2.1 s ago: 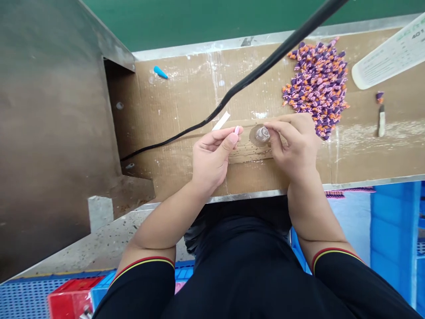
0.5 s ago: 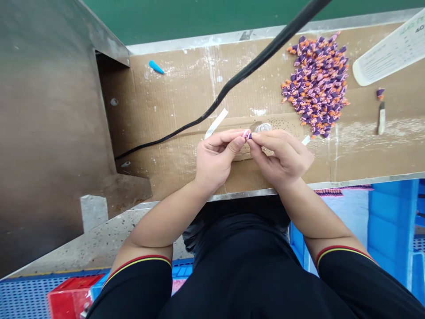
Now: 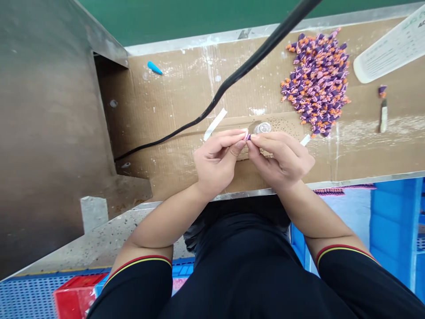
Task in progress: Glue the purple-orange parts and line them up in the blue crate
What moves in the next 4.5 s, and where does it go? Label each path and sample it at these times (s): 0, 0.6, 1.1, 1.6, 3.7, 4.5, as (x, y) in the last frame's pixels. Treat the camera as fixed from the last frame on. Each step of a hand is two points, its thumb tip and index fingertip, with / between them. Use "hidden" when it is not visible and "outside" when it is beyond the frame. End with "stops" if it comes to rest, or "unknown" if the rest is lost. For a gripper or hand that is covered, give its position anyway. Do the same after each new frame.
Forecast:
right hand: (250, 140)/(247, 142) (251, 140)/(249, 142) (252, 140)/(249, 142) (259, 141)/(257, 142) (346, 188)/(347, 191) (382, 149)/(369, 154)

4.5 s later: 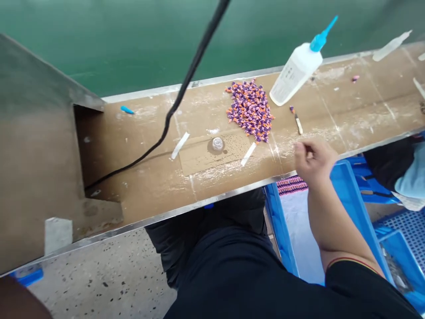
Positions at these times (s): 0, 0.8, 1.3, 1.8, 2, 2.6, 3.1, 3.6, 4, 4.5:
purple-orange toy part: hidden hidden (216, 140) (217, 142) (216, 141) (203, 140) (204, 152) stops
small pink plastic piece: hidden hidden (199, 151) (193, 146) (191, 146) (190, 143) (194, 148) (195, 148) stops
right hand: (295, 145)/(293, 150) (220, 127)/(215, 127) (220, 140)/(218, 144) (219, 141)/(217, 143) (218, 141)/(217, 143) (203, 143)/(201, 143) (205, 155)/(199, 150) (203, 154)/(198, 151) (203, 153)/(197, 152) (203, 154)/(200, 154)

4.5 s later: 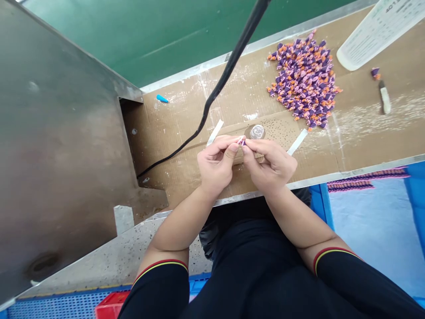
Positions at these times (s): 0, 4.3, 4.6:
purple-orange toy part: (244, 142) (406, 190) (339, 199)
small pink plastic piece: (240, 141) hidden (329, 199)
right hand: (245, 146)/(241, 146) (400, 176)/(405, 185) (327, 198)/(328, 192)

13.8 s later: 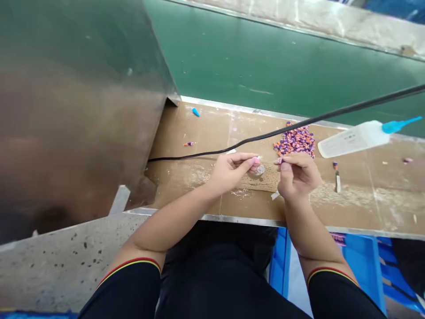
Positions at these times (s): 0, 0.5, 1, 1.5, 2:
purple-orange toy part: (281, 160) (263, 165) (259, 165) (259, 160) (257, 158)
right hand: (280, 162)/(278, 161) (265, 166)/(262, 167) (262, 166)/(256, 164) (258, 162)/(255, 159) (256, 162)/(254, 161)

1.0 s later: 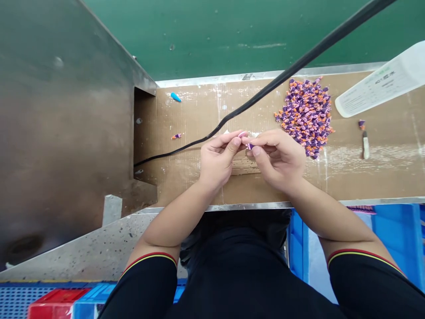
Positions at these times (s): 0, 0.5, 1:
purple-orange toy part: (250, 147) (249, 140) (247, 139)

